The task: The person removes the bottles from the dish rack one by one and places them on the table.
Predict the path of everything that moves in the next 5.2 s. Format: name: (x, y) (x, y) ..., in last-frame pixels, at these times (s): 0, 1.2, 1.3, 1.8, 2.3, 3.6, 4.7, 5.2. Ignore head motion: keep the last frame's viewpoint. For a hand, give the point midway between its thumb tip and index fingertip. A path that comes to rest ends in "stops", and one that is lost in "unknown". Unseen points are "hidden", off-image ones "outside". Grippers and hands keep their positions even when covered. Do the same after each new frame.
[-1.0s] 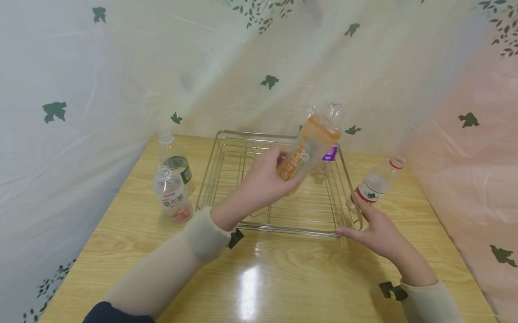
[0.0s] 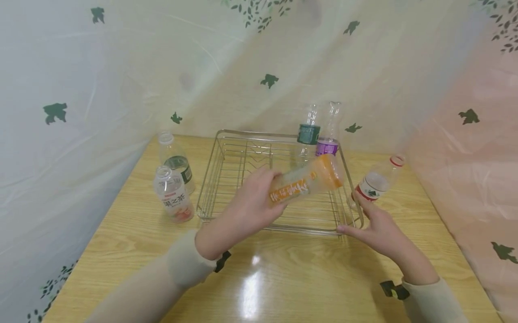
orange-labeled plastic bottle: (298, 184) (293, 203) (295, 205) (301, 214) (304, 217) (376, 197) (395, 208) (391, 209)
left hand: (284, 191) (278, 201) (280, 203) (287, 208) (291, 210) (224, 203) (222, 204) (213, 202)
right hand: (348, 208) (335, 210) (331, 212) (310, 218) (316, 218) (377, 205) (378, 212) (372, 217)

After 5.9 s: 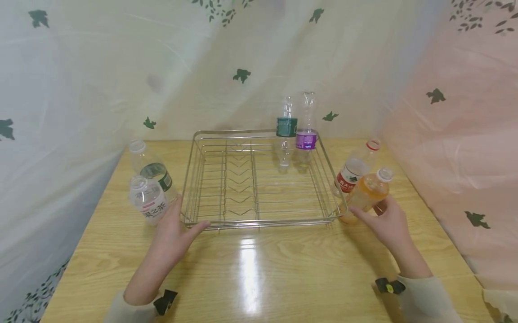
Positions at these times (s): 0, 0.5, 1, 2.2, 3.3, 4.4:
right hand: (360, 198) (377, 185) (389, 173) (370, 150) (307, 133) (293, 131)

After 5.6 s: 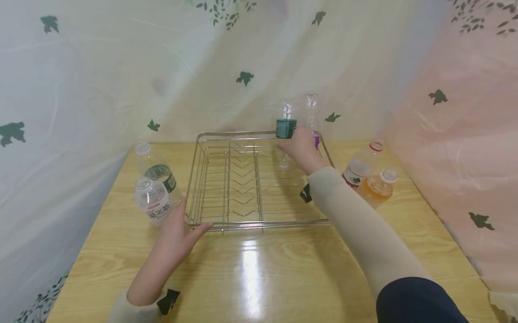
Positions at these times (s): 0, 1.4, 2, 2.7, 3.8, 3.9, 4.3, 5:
clear bottle with green label: (286, 129) (282, 127) (272, 130) (269, 183) (250, 224) (246, 225) (227, 223) (173, 230)
left hand: (201, 207) (201, 207) (206, 208) (207, 201) (236, 224) (233, 225) (217, 227) (179, 236)
right hand: (283, 142) (280, 141) (278, 148) (283, 189) (270, 226) (269, 224) (317, 191) (333, 196)

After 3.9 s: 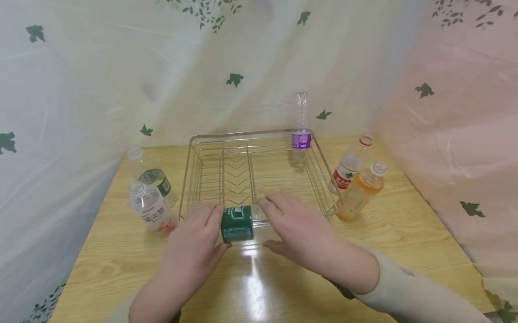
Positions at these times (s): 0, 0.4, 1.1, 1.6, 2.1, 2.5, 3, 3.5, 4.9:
clear bottle with green label: (239, 223) (220, 223) (166, 232) (161, 246) (165, 245) (165, 246) (164, 246) (164, 246) (159, 241)
left hand: (226, 225) (210, 228) (172, 239) (172, 244) (177, 247) (175, 247) (173, 248) (163, 248) (157, 201)
right hand: (262, 222) (307, 187) (325, 192) stops

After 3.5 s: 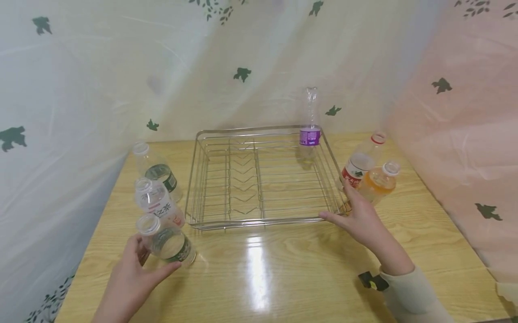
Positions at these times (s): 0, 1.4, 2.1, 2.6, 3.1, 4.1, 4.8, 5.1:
left hand: (168, 246) (163, 199) (222, 193) (255, 181) (270, 160) (298, 129) (308, 132) (310, 140)

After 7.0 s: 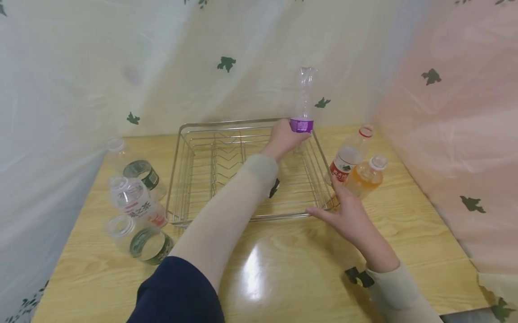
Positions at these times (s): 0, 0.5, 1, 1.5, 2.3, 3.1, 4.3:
clear bottle with purple label: (303, 114) (308, 113) (303, 130) (280, 168) (272, 188) (280, 210) (319, 202)
left hand: (304, 130) (305, 133) (291, 153) (262, 185) (245, 196) (254, 208) (215, 215)

